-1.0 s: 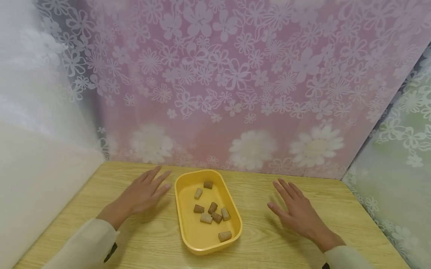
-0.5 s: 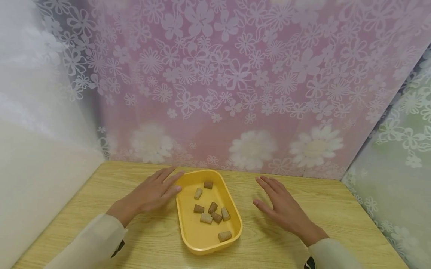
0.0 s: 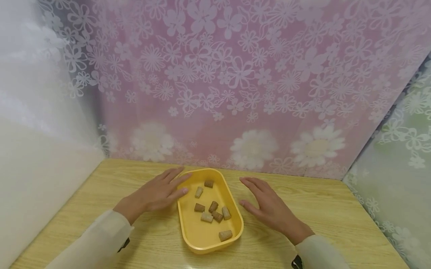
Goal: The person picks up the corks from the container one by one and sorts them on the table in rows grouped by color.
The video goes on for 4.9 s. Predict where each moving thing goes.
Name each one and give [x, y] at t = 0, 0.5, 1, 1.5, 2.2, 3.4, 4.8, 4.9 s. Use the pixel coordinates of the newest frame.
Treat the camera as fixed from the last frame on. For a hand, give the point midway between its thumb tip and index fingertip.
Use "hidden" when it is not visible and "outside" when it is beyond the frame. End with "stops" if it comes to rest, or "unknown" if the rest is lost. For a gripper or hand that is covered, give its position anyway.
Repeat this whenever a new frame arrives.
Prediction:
light tan cork: [207, 217] [207, 217] [207, 217] [207, 217] [207, 217] [217, 201] [248, 200] [248, 201]
right hand: [244, 190] [232, 192] [224, 198] [215, 208] [210, 215] [223, 201] [253, 201] [253, 202]

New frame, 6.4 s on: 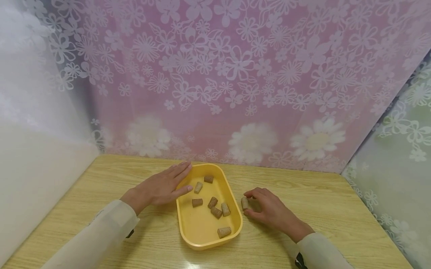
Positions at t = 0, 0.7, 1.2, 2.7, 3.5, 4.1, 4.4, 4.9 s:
light tan cork: [198, 187] [198, 187] [198, 187] [198, 188] [198, 189] [199, 190] [201, 189] [211, 183]
right hand: [249, 203] [239, 192] [231, 184] [200, 184] [202, 190] [204, 192] [205, 189] [215, 183]

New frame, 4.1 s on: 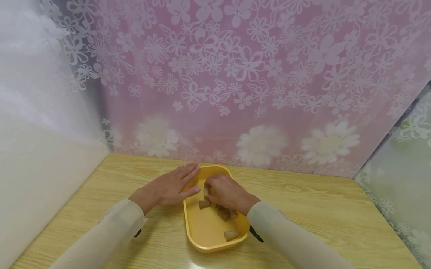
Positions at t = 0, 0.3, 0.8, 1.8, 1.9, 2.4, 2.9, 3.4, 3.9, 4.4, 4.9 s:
light tan cork: [206, 191] [209, 191] [219, 184] [250, 189] [250, 189] [259, 196] [262, 203] [264, 207] stops
right hand: [211, 193] [212, 190] [223, 185] [255, 190] [256, 190] [263, 196] [267, 203] [268, 207] stops

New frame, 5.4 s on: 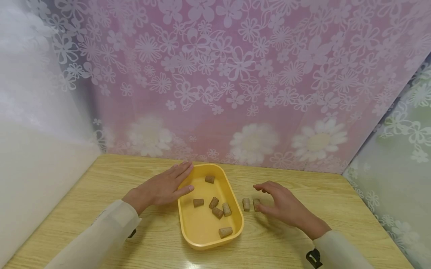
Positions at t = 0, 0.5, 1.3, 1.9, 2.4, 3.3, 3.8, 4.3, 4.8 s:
light tan cork: [226, 232] [226, 232] [226, 232] [224, 232] [216, 228] [226, 203] [237, 195] [250, 194] [262, 197]
right hand: [258, 196] [240, 197] [224, 228] [223, 234] [215, 228] [227, 205] [240, 196] [253, 194] [264, 198]

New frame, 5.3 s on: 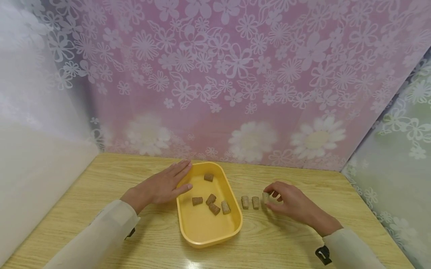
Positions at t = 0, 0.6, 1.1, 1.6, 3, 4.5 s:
right hand: [268, 199] [268, 204] [268, 205] [268, 204] [267, 200] [229, 198]

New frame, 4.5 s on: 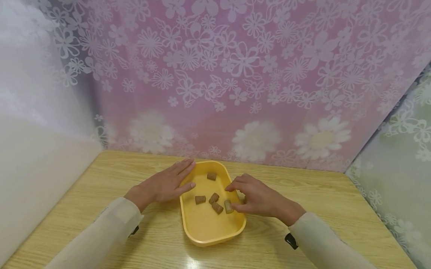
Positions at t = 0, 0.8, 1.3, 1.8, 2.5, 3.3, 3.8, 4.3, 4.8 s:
light tan cork: [228, 206] [229, 207] [226, 207] [223, 207] [218, 206] [217, 204] [225, 197] [241, 192] [258, 195]
dark brown cork: [218, 208] [218, 208] [218, 208] [211, 204] [208, 207] [207, 217] stops
right hand: [233, 197] [230, 201] [230, 206] [225, 209] [219, 203] [223, 206] [229, 199] [246, 194] [262, 195]

